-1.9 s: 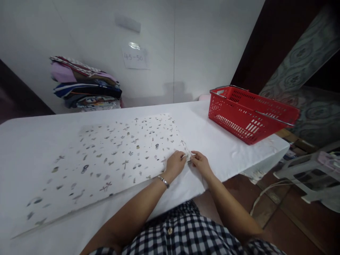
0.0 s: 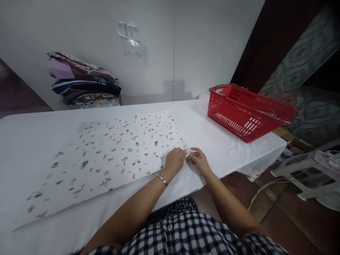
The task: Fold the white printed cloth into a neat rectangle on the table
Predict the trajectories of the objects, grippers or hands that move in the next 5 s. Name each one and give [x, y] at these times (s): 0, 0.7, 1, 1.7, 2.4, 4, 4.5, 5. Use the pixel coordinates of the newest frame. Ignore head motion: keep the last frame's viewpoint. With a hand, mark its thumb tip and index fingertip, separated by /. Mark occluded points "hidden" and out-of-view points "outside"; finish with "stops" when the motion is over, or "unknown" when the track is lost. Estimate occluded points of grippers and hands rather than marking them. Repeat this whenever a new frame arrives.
white printed cloth: [113, 155] [113, 155] [113, 155] [113, 154] [121, 154] [84, 105] [111, 65] [138, 139]
left hand: [185, 154]/[186, 156] [180, 147]/[180, 148] [180, 146]/[181, 144] [185, 156]/[185, 156] [182, 155]/[185, 154] unknown
right hand: [190, 155]/[191, 150] [194, 153]/[194, 154] [190, 157]/[189, 159] [189, 152]/[191, 154] [187, 142]/[183, 147] [157, 55]/[156, 51] [183, 50]/[186, 46] [190, 154]/[191, 151]

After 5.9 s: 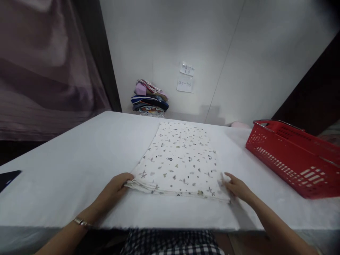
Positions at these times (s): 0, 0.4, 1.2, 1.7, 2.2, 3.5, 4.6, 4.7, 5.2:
left hand: [129, 183]/[134, 182] [138, 172]/[137, 168] unknown
right hand: [222, 181]/[223, 174] [212, 149]/[214, 146] unknown

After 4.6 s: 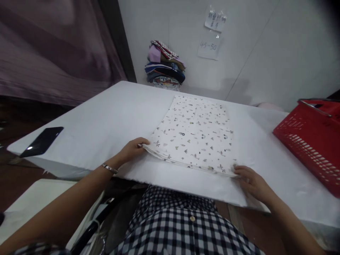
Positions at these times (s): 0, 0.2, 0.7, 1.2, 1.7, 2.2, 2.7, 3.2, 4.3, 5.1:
left hand: [145, 148]/[148, 144] [147, 148]/[147, 140] [147, 147]/[144, 140] [150, 151]/[143, 149] [148, 150]/[144, 149] [144, 149]/[145, 148] [144, 150]/[145, 149] [144, 149]/[146, 150] [141, 148]/[144, 148] [143, 150]/[141, 145]
right hand: [239, 178]/[233, 173] [226, 173]/[220, 168] [151, 152]/[151, 147] [150, 150]/[152, 151] [153, 147]/[152, 147] [149, 150]/[148, 151] [146, 153]/[146, 152] [148, 148]/[148, 151] [146, 154]/[147, 151] [146, 151]/[148, 152]

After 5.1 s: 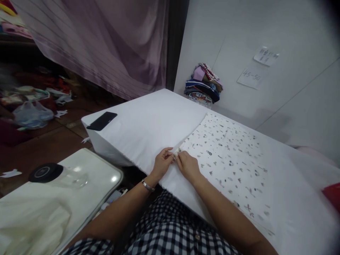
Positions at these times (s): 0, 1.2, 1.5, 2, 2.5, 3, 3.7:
right hand: [177, 157]/[177, 158] [176, 156]/[176, 157] [179, 155]/[177, 158] [177, 156]/[176, 158] [178, 157]/[175, 160] [177, 156]/[176, 159] [207, 182]/[202, 179]

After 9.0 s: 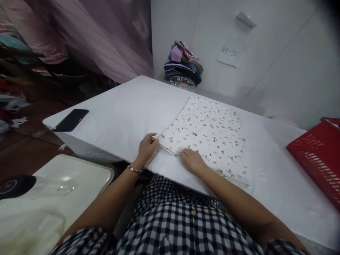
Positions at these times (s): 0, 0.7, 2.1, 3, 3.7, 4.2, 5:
left hand: [158, 141]/[157, 135] [158, 140]/[156, 135] [158, 140]/[159, 138] [160, 132]/[163, 129] [159, 142]/[163, 140] [180, 158]/[182, 158] [181, 160]/[182, 161]
right hand: [183, 157]/[181, 158] [184, 157]/[181, 158] [182, 157]/[181, 160] [192, 146]/[186, 145] [187, 153]/[183, 151] stops

